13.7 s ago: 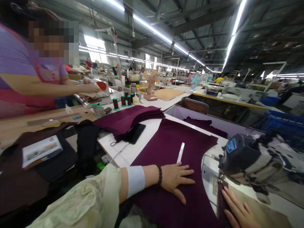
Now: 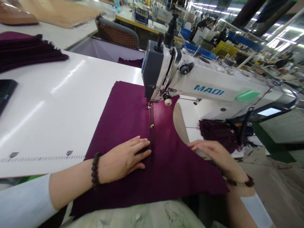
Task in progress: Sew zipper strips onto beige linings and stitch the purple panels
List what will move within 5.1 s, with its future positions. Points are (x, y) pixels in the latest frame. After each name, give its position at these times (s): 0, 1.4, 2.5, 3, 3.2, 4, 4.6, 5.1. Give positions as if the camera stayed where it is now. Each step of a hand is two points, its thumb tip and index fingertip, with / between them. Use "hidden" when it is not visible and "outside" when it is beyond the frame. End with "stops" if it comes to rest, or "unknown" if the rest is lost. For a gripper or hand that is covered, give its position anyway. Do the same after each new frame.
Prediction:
purple fabric panel with slit: (143, 146) (137, 129) (137, 112) (137, 110) (137, 110) (137, 108) (136, 106) (135, 103)
beige lining piece: hidden (178, 118) (177, 111) stops
purple zipper strip: (152, 130) (153, 118) (151, 114) (150, 113) (151, 113) (150, 113) (150, 111) hidden
left hand: (146, 164)/(151, 153) (147, 150)/(153, 142) (146, 125)/(150, 120) (147, 129)/(151, 120) (147, 130)/(151, 122) (147, 129)/(151, 120) (147, 124)/(151, 117) (147, 119)/(150, 113)

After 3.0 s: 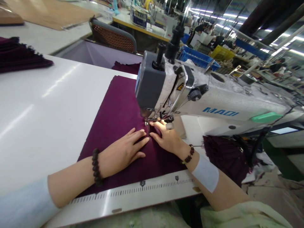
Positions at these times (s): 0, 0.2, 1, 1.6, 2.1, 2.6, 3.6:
purple fabric panel with slit: (133, 128) (133, 127) (133, 125) (131, 122) (130, 118) (130, 116) (131, 114)
left hand: (145, 153)/(150, 140) (145, 153)/(149, 142) (145, 152)/(150, 140) (145, 145)/(149, 135) (144, 139)/(148, 130) (145, 136)/(149, 128) (144, 136)/(149, 129)
right hand: (151, 133)/(150, 124) (152, 133)/(150, 125) (153, 130)/(149, 124) (153, 126)/(152, 126) (154, 123)/(151, 125) (155, 121)/(151, 123) unknown

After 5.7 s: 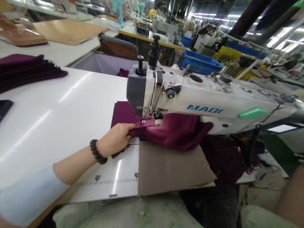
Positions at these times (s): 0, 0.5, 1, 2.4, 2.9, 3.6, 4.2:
purple fabric panel with slit: (164, 129) (165, 129) hidden (172, 132) (167, 132) (164, 135) (162, 135)
purple zipper strip: hidden hidden hidden hidden (148, 131) (152, 131) (167, 128)
left hand: (129, 136)/(138, 132) (136, 126)/(138, 128) unknown

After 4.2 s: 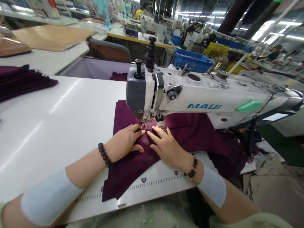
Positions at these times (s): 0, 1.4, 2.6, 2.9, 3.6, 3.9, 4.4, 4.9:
purple fabric panel with slit: (164, 136) (155, 137) (149, 141) (149, 139) (149, 139) stops
purple zipper strip: (169, 129) (157, 129) (170, 125) (171, 125) stops
right hand: (153, 147)/(148, 136) (161, 139)/(159, 138) (151, 136)/(147, 130) (151, 136)/(147, 129) (151, 134)/(147, 128) (151, 135)/(146, 128) (150, 136)/(147, 127) (150, 133)/(147, 125)

